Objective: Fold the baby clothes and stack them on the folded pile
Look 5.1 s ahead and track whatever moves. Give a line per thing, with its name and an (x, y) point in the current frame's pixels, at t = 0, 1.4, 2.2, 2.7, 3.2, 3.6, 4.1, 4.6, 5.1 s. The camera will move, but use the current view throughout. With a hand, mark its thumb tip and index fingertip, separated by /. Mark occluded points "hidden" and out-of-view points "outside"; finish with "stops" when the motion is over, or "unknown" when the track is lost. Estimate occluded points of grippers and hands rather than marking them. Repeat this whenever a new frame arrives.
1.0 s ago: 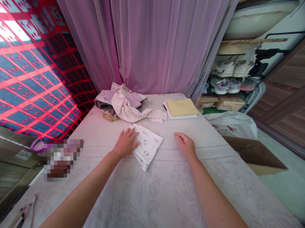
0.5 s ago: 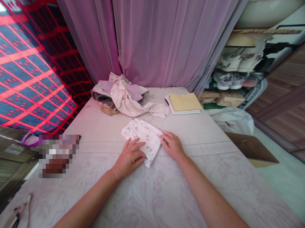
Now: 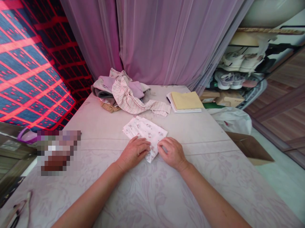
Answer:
left hand: (147, 152)/(149, 152) (147, 152)/(149, 150) (150, 159)/(150, 151) (151, 160)/(149, 150) (126, 134)/(124, 127) (125, 134)/(124, 127) (125, 135)/(124, 127) (124, 135)/(124, 127) (124, 135)/(128, 132)
right hand: (159, 145)/(158, 148) (155, 162)/(156, 168) (165, 143)/(162, 145) (168, 132)/(167, 132) (160, 144)/(161, 147) (157, 140)/(161, 136) (154, 144)/(154, 134) (155, 135)/(156, 128) (160, 140)/(161, 130)

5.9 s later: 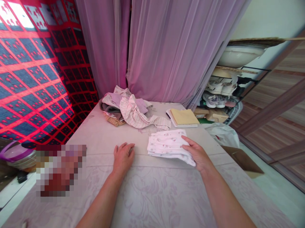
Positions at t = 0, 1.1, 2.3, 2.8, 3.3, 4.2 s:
white printed baby garment: (170, 146) (184, 115) (188, 101) (184, 115) stops
right hand: (180, 146)/(180, 137) (186, 119)/(190, 116) (191, 102)/(195, 99) (185, 119)/(188, 116) (191, 120)/(190, 117) (179, 122)/(179, 117)

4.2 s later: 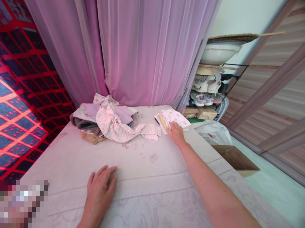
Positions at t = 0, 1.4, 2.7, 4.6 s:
pink striped baby pants: (117, 128) (117, 128) (115, 130) (134, 162)
left hand: (113, 176)/(116, 170) (113, 176)/(116, 169) (110, 175)/(115, 167) (105, 169)/(108, 160)
right hand: (169, 128)/(169, 123) (175, 136)/(174, 127) (130, 131)/(129, 131) (140, 138)/(143, 140)

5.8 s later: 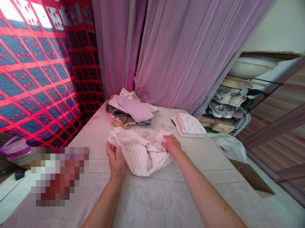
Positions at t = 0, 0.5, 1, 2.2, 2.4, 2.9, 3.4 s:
pink striped baby pants: (141, 153) (147, 151) (153, 155) (154, 147) (154, 154) (164, 160) (157, 168)
left hand: (121, 145)/(108, 140) (119, 153)/(105, 140) (130, 153)/(128, 145) (162, 159)/(160, 161) (169, 170)/(166, 173) (140, 170)/(141, 166) (128, 177)/(116, 188)
right hand: (162, 142)/(163, 138) (201, 148)/(200, 149) (188, 145)/(187, 142) (176, 154)/(169, 141) (170, 160)/(165, 156) (207, 169)/(207, 173) (194, 161)/(193, 164)

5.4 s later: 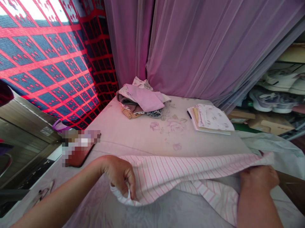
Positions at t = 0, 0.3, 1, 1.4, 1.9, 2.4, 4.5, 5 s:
pink striped baby pants: (179, 175) (162, 156) (160, 151) (162, 150) (161, 152) (163, 156) (164, 165) (165, 167)
left hand: (126, 204)/(132, 204) (133, 126)/(133, 127) (121, 131)/(125, 124) (136, 144)/(139, 140) (141, 151)/(139, 154) (143, 153)/(142, 154) (149, 189)/(148, 191) (149, 166)/(152, 166)

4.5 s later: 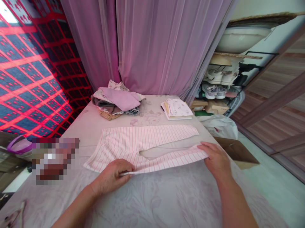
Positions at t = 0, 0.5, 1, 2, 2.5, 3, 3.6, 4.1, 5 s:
pink striped baby pants: (142, 149) (143, 151) (145, 152) (148, 149) (148, 146) (145, 144) (148, 148) stops
left hand: (132, 173)/(133, 175) (132, 156)/(135, 156) (135, 145)/(135, 147) (146, 160)/(145, 152) (148, 160)/(150, 154) (156, 166)/(154, 152) (157, 167)/(155, 152) (157, 167)/(155, 153) (151, 166)/(154, 162)
right hand: (207, 155)/(196, 147) (185, 152)/(180, 150) (175, 149)/(173, 151) (205, 146)/(207, 147) (197, 146)/(195, 141) (175, 157)/(174, 146) (188, 153)/(187, 145) (187, 152)/(186, 144) (195, 153)/(191, 152)

